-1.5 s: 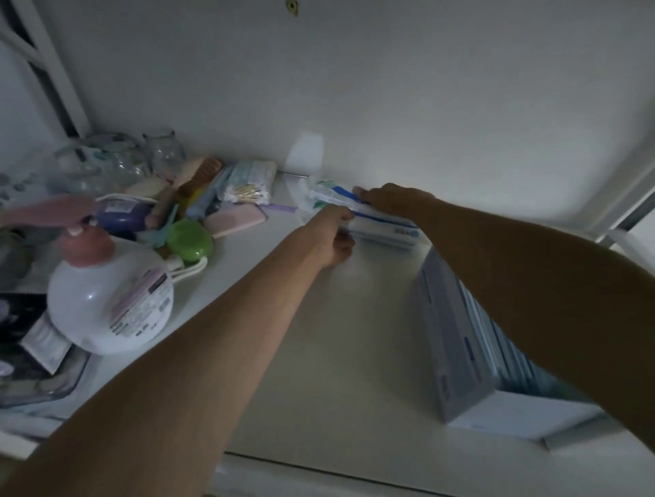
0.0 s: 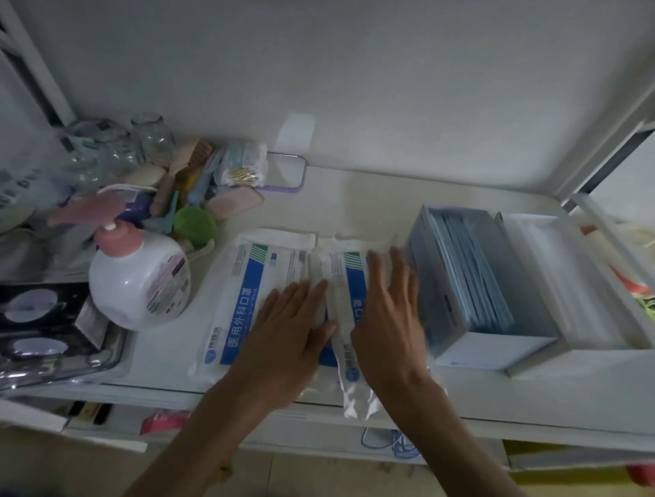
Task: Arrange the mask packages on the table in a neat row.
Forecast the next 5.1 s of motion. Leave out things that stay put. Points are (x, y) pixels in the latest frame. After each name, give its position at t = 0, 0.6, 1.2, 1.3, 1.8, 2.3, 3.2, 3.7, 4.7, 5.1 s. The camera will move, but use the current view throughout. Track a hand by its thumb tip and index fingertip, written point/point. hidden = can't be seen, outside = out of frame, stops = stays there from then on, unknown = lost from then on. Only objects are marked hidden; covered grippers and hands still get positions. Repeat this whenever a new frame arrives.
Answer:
white and blue mask package: (256, 302) (257, 305) (257, 305) (259, 303) (290, 283) (273, 285) (265, 283) stops
white and blue mask package: (323, 313) (335, 309) (358, 313) (358, 313) (362, 296) (354, 290) (355, 284) stops
white and blue mask package: (366, 318) (408, 313) (455, 312) (455, 312) (433, 298) (427, 290) (414, 290) stops
open box of blue masks: (479, 287) (479, 287) (479, 287) (479, 287) (479, 287) (479, 287) (479, 287) (542, 284) stops
open box of white masks: (573, 292) (573, 292) (573, 292) (573, 292) (573, 292) (573, 292) (573, 292) (621, 299) (636, 294) (631, 293)
left hand: (329, 317)/(321, 275) (425, 342)/(394, 279) (357, 300)/(316, 253) (316, 313)/(259, 289) (355, 324)/(325, 271) (349, 318)/(312, 289) (377, 291)/(339, 251) (572, 345)/(510, 264) (542, 359)/(502, 300) (429, 346)/(379, 290)
right hand: (369, 318)/(370, 254) (652, 269)/(635, 285) (625, 321)/(594, 301) (480, 328)/(470, 302) (406, 321)/(407, 283) (405, 309)/(406, 281) (457, 295)/(444, 262) outside/(654, 306) outside/(638, 340) (600, 414)/(608, 399)

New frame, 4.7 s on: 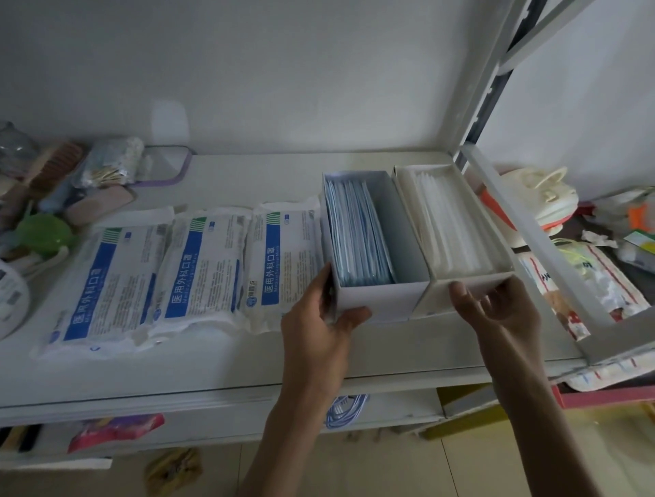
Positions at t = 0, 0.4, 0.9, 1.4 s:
left hand: (370, 312)/(337, 261) (245, 318)/(195, 271) (229, 323)/(193, 288) (145, 317)/(142, 304)
right hand: (453, 287)/(465, 278) (404, 355)/(395, 340) (247, 367)/(264, 323) (270, 348)/(294, 290)

